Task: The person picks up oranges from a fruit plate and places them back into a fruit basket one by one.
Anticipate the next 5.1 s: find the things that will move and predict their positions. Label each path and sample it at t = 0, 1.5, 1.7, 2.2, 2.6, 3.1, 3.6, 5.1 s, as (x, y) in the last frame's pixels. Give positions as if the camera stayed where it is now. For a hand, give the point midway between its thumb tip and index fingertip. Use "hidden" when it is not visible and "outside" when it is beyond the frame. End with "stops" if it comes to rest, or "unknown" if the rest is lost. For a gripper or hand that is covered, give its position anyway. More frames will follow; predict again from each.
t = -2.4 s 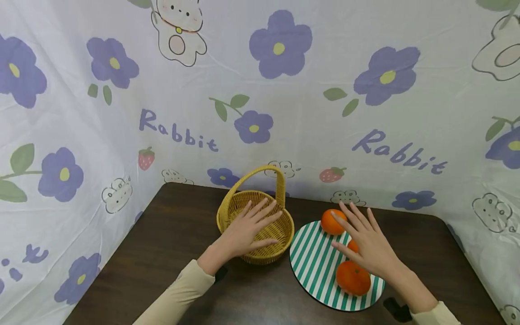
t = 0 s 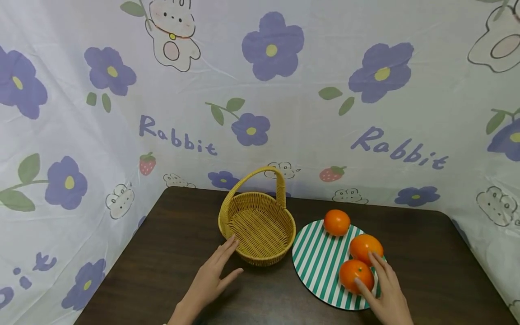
orange with a small green stem: (357, 277) (357, 277) (357, 277) (356, 277) (352, 274) (345, 263) (336, 251) (309, 237)
left hand: (246, 247) (236, 225) stops
right hand: (356, 253) (352, 263) (352, 262) (350, 263) (347, 260) (342, 251) (333, 241) (309, 227)

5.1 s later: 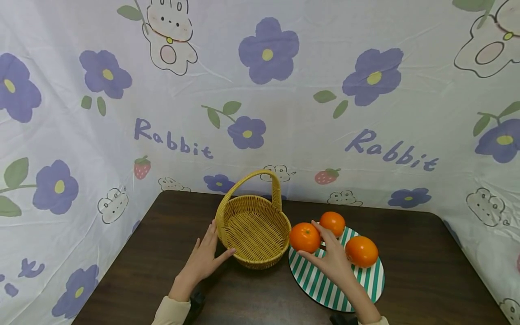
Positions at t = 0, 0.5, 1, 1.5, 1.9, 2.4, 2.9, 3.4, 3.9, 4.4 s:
orange with a small green stem: (306, 238) (298, 235) (292, 232) (285, 228) (279, 227) (272, 223) (266, 225) (263, 222) (261, 220) (259, 218)
right hand: (305, 229) (298, 226) (292, 223) (286, 220) (280, 219) (273, 215) (268, 216) (265, 214) (263, 212) (261, 210)

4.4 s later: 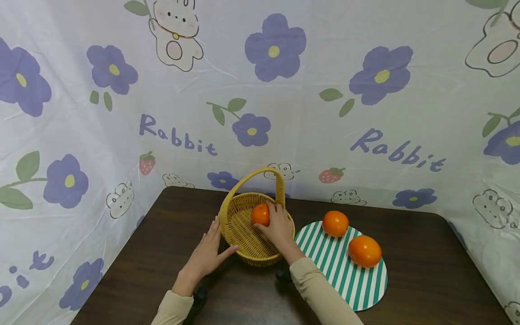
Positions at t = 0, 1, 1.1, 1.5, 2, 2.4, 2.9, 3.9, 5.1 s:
right hand: (264, 208) (268, 209) (269, 210) (274, 213) (279, 213) (285, 215) (291, 217) (304, 223) (317, 235)

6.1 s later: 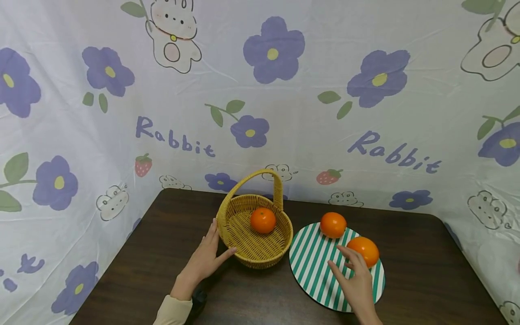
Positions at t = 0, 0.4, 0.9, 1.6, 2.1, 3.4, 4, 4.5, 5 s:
large smooth orange: (362, 253) (362, 253) (362, 253) (362, 253) (362, 253) (361, 252) (356, 250) (347, 246) (332, 246)
right hand: (330, 245) (336, 250) (348, 253) (363, 251) (363, 244) (356, 237) (351, 234) (342, 232) (329, 232)

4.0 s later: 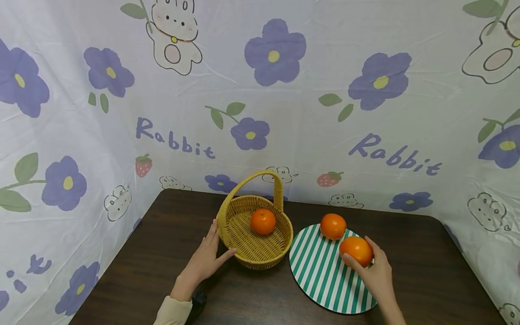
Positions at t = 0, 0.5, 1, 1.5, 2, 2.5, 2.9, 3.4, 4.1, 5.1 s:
large smooth orange: (356, 253) (347, 248) (332, 248) (321, 245) (316, 242) (305, 239) (296, 240) (286, 236) (271, 239) (257, 240)
right hand: (351, 236) (342, 234) (329, 234) (318, 232) (313, 229) (302, 228) (293, 229) (285, 226) (270, 228) (257, 230)

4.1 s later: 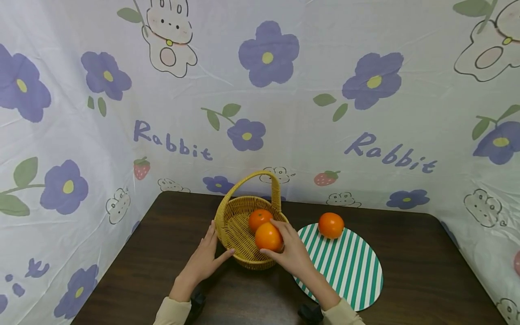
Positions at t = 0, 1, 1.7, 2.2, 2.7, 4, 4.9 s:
large smooth orange: (269, 238) (255, 240) (250, 240) (247, 239) (244, 237) stops
right hand: (268, 228) (255, 230) (250, 231) (247, 231) (245, 227) (259, 228) (271, 229)

